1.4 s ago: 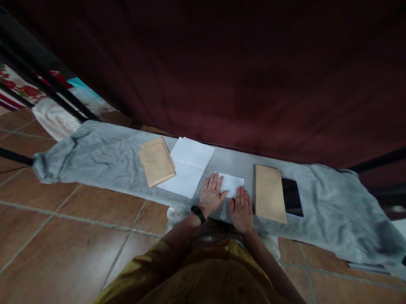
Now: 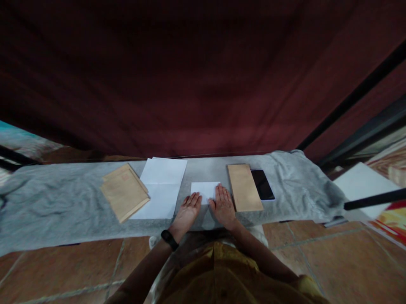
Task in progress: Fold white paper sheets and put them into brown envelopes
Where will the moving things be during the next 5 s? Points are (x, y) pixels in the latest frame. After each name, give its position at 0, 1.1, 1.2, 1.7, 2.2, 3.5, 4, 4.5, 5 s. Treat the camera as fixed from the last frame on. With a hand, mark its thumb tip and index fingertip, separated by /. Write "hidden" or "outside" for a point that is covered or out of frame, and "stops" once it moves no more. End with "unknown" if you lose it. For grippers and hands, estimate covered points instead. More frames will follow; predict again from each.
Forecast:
left hand: (196, 207)/(202, 199) (193, 197)/(194, 186) (193, 197)/(196, 186) (202, 196)/(203, 186) (203, 197)/(198, 185) (202, 197)/(199, 184) (200, 196)/(196, 185) (207, 203)/(203, 190) (217, 218)/(208, 199)
right hand: (212, 200)/(217, 187) (219, 199)/(218, 197) (219, 201)/(220, 196) (212, 199)/(213, 188) (213, 200)/(217, 187) (209, 196)/(216, 183) (209, 199)/(214, 186) (214, 209)/(217, 194) (215, 210)/(216, 196)

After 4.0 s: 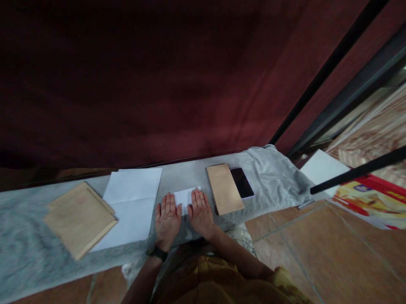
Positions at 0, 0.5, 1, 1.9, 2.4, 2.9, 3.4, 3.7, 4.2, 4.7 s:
left hand: (179, 208)/(173, 195) (187, 213)/(182, 200) (199, 228)/(188, 209) (183, 229)/(179, 212) (180, 199)/(182, 192) (168, 194)/(174, 198) (176, 206)/(168, 195) (177, 208)/(173, 196) (185, 213)/(174, 201) (188, 215)/(176, 201)
right hand: (189, 209)/(193, 194) (195, 218)/(197, 202) (196, 220)/(196, 204) (189, 223)/(190, 206) (191, 221)/(194, 204) (190, 212)/(188, 197) (201, 208)/(201, 200) (194, 215)/(192, 202) (197, 211)/(197, 198) (198, 191)/(197, 192)

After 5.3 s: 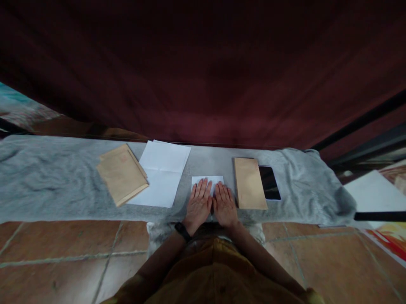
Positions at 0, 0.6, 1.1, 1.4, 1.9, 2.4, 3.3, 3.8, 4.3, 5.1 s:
left hand: (208, 197)/(210, 183) (220, 194)/(221, 183) (224, 190)/(225, 179) (213, 192)/(210, 178) (207, 196)/(204, 183) (221, 215)/(224, 200) (212, 204)/(212, 190) (223, 196)/(223, 183) (225, 197)/(223, 182) (208, 179)/(212, 179)
right hand: (214, 199)/(216, 186) (217, 206)/(220, 192) (218, 214)/(220, 198) (217, 213)/(220, 198) (222, 207)/(220, 195) (221, 180)/(218, 175) (216, 210)/(219, 194) (215, 211)/(219, 195) (217, 214)/(219, 198) (219, 213)/(221, 197)

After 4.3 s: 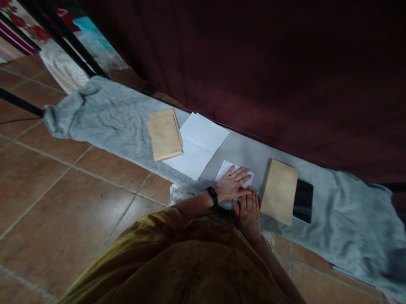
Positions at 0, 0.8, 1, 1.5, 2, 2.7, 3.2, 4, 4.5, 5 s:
folded white paper: (234, 177) (239, 178) (247, 181) (254, 188) (239, 184) (236, 180) stops
brown envelope: (166, 133) (166, 133) (166, 133) (166, 133) (166, 133) (166, 133) (166, 133) (166, 133) (162, 132) (169, 149)
left hand: (249, 193)/(252, 177) (238, 169)/(241, 170) (242, 169)/(245, 170) (243, 164)/(245, 163) (225, 174)/(230, 163) (235, 189)/(241, 177) (230, 184)/(235, 171) (220, 171)/(218, 157) (164, 146)/(146, 139) (181, 162)/(177, 162)
right hand: (235, 204)/(244, 191) (238, 204)/(246, 190) (246, 202)/(261, 190) (255, 201)/(255, 183) (238, 198)/(238, 185) (237, 184)/(238, 172) (233, 185)/(241, 173) (232, 186)/(242, 174) (233, 185)/(243, 174) (235, 184)/(244, 173)

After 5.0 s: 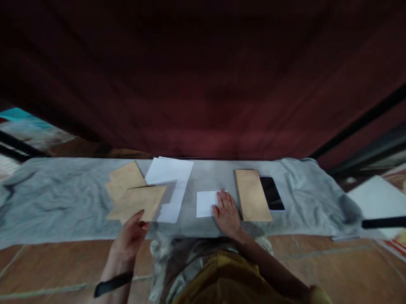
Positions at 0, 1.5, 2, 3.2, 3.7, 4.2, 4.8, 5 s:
brown envelope: (138, 203) (203, 205) (206, 219) (226, 228) (207, 224) (186, 219) (180, 219) (180, 220)
left hand: (155, 211)/(151, 213) (223, 230)/(219, 216) (221, 235)/(223, 205) (215, 246)/(222, 216) (210, 236)/(220, 213) (191, 226)/(188, 201) (186, 230)/(181, 204) (184, 232)/(180, 205)
right hand: (216, 207)/(219, 193) (224, 209)/(221, 210) (229, 212)/(225, 212) (239, 227)/(233, 226) (228, 221)/(223, 220) unknown

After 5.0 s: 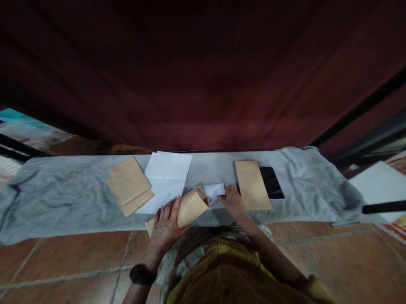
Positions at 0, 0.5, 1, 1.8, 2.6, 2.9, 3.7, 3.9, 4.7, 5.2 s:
folded white paper: (210, 196) (221, 185) (221, 199) (225, 201) (222, 193) (223, 193) hidden hidden hidden hidden
brown envelope: (179, 212) (179, 214) (180, 216) (183, 214) (200, 206) (200, 207) (201, 202) (203, 193) (202, 191) (203, 188)
left hand: (184, 223)/(178, 198) (184, 224)/(177, 199) (185, 227)/(181, 200) (187, 226)/(183, 197) (200, 220)/(199, 192) (200, 219)/(201, 192) (202, 216)/(198, 192) unknown
right hand: (221, 196)/(223, 192) (236, 188)/(234, 188) (236, 194)/(233, 196) (238, 194)/(234, 196) (223, 200)/(222, 192) (222, 201)/(219, 196) (223, 200)/(220, 200) (225, 195)/(221, 195) (222, 199)/(220, 192) (223, 200)/(220, 194)

